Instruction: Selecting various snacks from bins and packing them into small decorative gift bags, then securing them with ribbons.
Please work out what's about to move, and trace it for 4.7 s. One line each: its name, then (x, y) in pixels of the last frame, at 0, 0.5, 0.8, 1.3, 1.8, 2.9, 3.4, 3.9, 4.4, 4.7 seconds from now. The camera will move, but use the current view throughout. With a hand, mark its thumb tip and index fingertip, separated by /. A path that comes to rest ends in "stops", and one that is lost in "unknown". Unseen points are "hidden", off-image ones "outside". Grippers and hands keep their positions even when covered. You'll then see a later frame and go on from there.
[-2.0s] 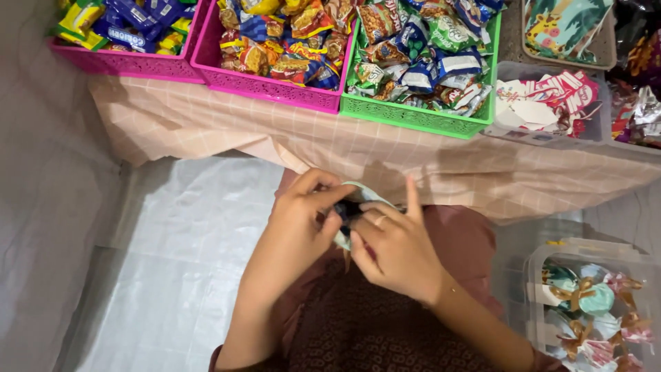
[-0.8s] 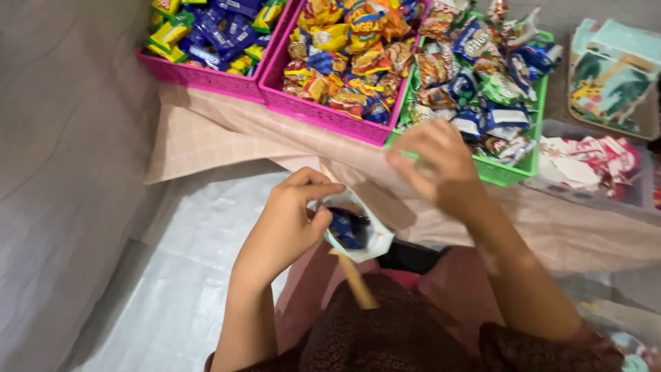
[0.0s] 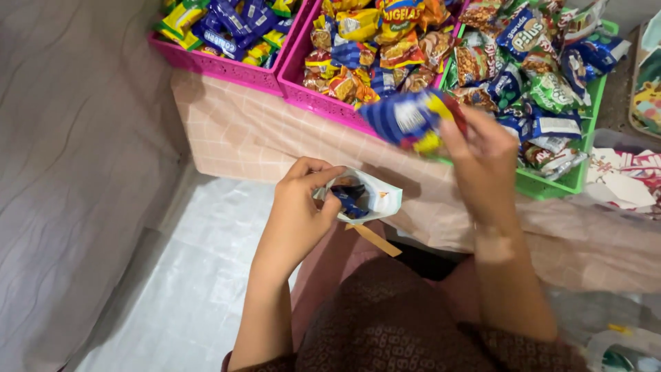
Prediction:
mint green gift bag with gold drawstring: (362, 198) (393, 237) (408, 255) (411, 272) (403, 260) (243, 147) (247, 131) (272, 145) (390, 209) (522, 265)
blue and yellow snack packet: (411, 120) (403, 241) hidden hidden hidden (226, 149) (238, 135) (260, 148) (375, 192) (506, 240)
purple wrapped snack bar: hidden hidden hidden hidden hidden (236, 15) (241, 11) (283, 117) (399, 212) (536, 270)
left hand: (329, 198)/(347, 169) (390, 247)/(411, 213) (421, 265)/(445, 238) (417, 275)/(442, 251) (389, 265)/(415, 238) (215, 152)/(217, 118) (221, 141)/(224, 109) (241, 146)/(243, 109) (370, 205)/(394, 173) (501, 260)/(542, 232)
right hand: (437, 123)/(438, 106) (425, 241)/(414, 228) (437, 270)/(421, 269) (415, 290)/(422, 290) (407, 266)/(411, 256) (266, 69)/(248, 48) (245, 43)/(242, 43) (318, 135)/(307, 115) (420, 237)/(384, 228) (528, 293)/(514, 276)

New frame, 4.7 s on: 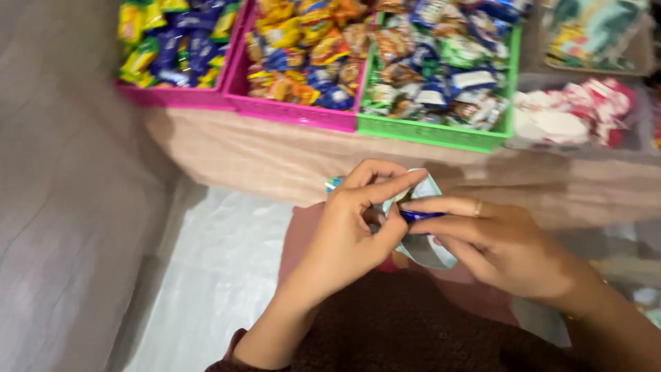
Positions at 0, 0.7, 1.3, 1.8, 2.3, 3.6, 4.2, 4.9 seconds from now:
mint green gift bag with gold drawstring: (415, 215) (556, 292) (560, 284) (561, 286) (581, 281) (530, 270) (526, 265) (519, 282)
blue and yellow snack packet: (404, 195) (549, 286) hidden hidden hidden hidden hidden hidden
left hand: (397, 215)/(425, 179) (540, 289)/(593, 275) (526, 310)/(529, 292) (527, 275)/(538, 268) (540, 283)/(536, 264) (539, 297)/(561, 307) (510, 306)/(530, 300) (539, 317)/(535, 342)
right hand: (445, 242)/(421, 229) (547, 340)/(524, 308) (603, 343)/(585, 309) (597, 309)/(634, 311) (527, 306)/(560, 307) (535, 356)/(536, 361) outside (548, 288)/(529, 285)

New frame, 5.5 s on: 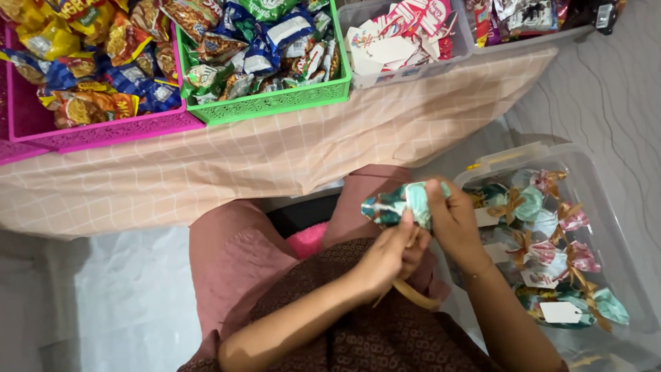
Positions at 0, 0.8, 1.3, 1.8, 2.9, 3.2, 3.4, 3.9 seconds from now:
mint green gift bag with gold drawstring: (405, 206) (400, 195) (408, 209) (384, 189) (316, 106) (317, 109) (319, 114) (320, 148)
pink and white gift tag: hidden hidden hidden hidden outside outside outside (395, 171)
left hand: (405, 213)/(424, 248) (406, 206)/(418, 235) (409, 226)/(419, 235) (397, 204)/(426, 210) (337, 112)/(363, 108) (344, 115)/(369, 105) (346, 122)/(372, 110) (353, 156)/(374, 136)
right hand: (435, 181)/(422, 212) (415, 262)/(412, 274) (422, 280)/(425, 305) (433, 259)/(430, 272) outside outside (501, 2)/outside (387, 186)/(393, 167)

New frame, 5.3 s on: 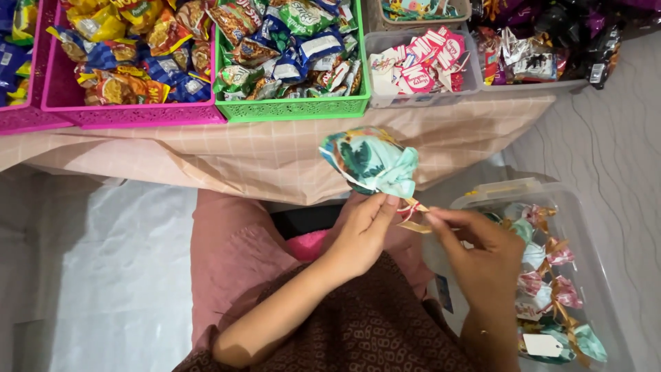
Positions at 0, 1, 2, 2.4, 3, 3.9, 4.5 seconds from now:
mint green gift bag with gold drawstring: (372, 163) (420, 217) (420, 226) stops
pink and white gift tag: (409, 211) (432, 241) (415, 265) (414, 267) stops
left hand: (392, 201)/(403, 212) (426, 235)/(429, 240) (417, 227)/(439, 225) (423, 232)/(442, 237) (428, 239)/(418, 210) (414, 233)/(414, 251) (412, 251)/(408, 252)
right hand: (433, 224)/(437, 213) (452, 224)/(440, 222) (434, 228)/(435, 214) (432, 231)/(426, 218) (431, 237)/(428, 230) (423, 235)/(427, 230) (417, 262)/(415, 249)

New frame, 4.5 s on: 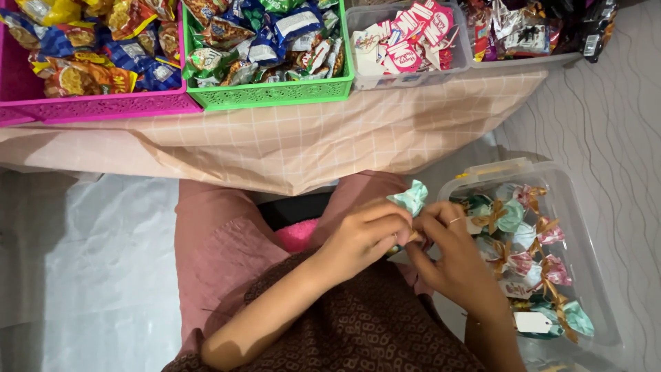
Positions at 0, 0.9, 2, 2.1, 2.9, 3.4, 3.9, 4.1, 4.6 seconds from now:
mint green gift bag with gold drawstring: (409, 215) (403, 215) (400, 220) (400, 220) (400, 221) (405, 222) (414, 220) (427, 224) (570, 275)
pink and white gift tag: (403, 255) (407, 252) (404, 258) (406, 258) (404, 261) (415, 258) (427, 253) (413, 262) (511, 317)
left hand: (404, 239)/(400, 241) (402, 216)/(387, 219) (387, 237)/(381, 236) (381, 240)/(378, 238) (366, 232)/(360, 233) (381, 229)/(373, 228) (387, 255)/(389, 198) (400, 257)/(407, 194) (494, 287)/(520, 243)
right hand: (409, 249)/(407, 236) (426, 226)/(432, 222) (434, 219)/(434, 214) (433, 220)/(433, 215) (442, 219)/(438, 216) (457, 205)/(447, 206) (450, 211)/(454, 205) (460, 218)/(466, 212) (552, 319)/(619, 264)

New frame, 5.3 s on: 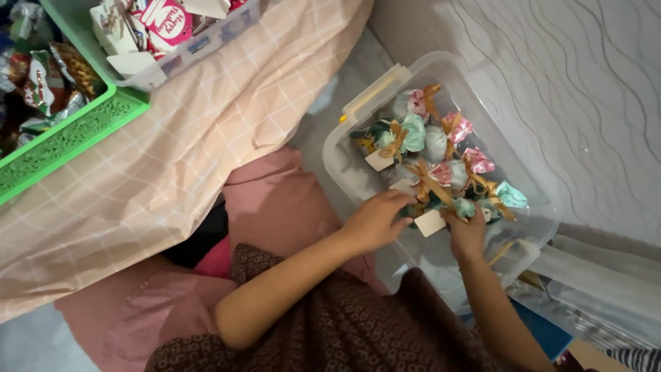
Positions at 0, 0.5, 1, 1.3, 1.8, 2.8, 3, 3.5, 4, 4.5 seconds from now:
mint green gift bag with gold drawstring: (439, 207) (440, 195) (417, 207) (417, 207) hidden hidden hidden hidden hidden hidden
pink and white gift tag: (431, 222) (420, 208) (420, 208) (420, 208) hidden hidden hidden hidden hidden hidden
left hand: (411, 219)/(416, 201) (384, 189)/(397, 175) (177, 201)/(191, 177) (33, 235)/(54, 203) outside (7, 54)/(23, 38) (0, 49)/(24, 35) outside (53, 225)/(35, 224) (15, 273)/outside
right hand: (439, 209)/(456, 201) (440, 200)/(464, 189) (443, 183)/(497, 179) (390, 163)/(426, 129) outside outside outside outside (89, 255)/(30, 246) (147, 252)/(118, 236)

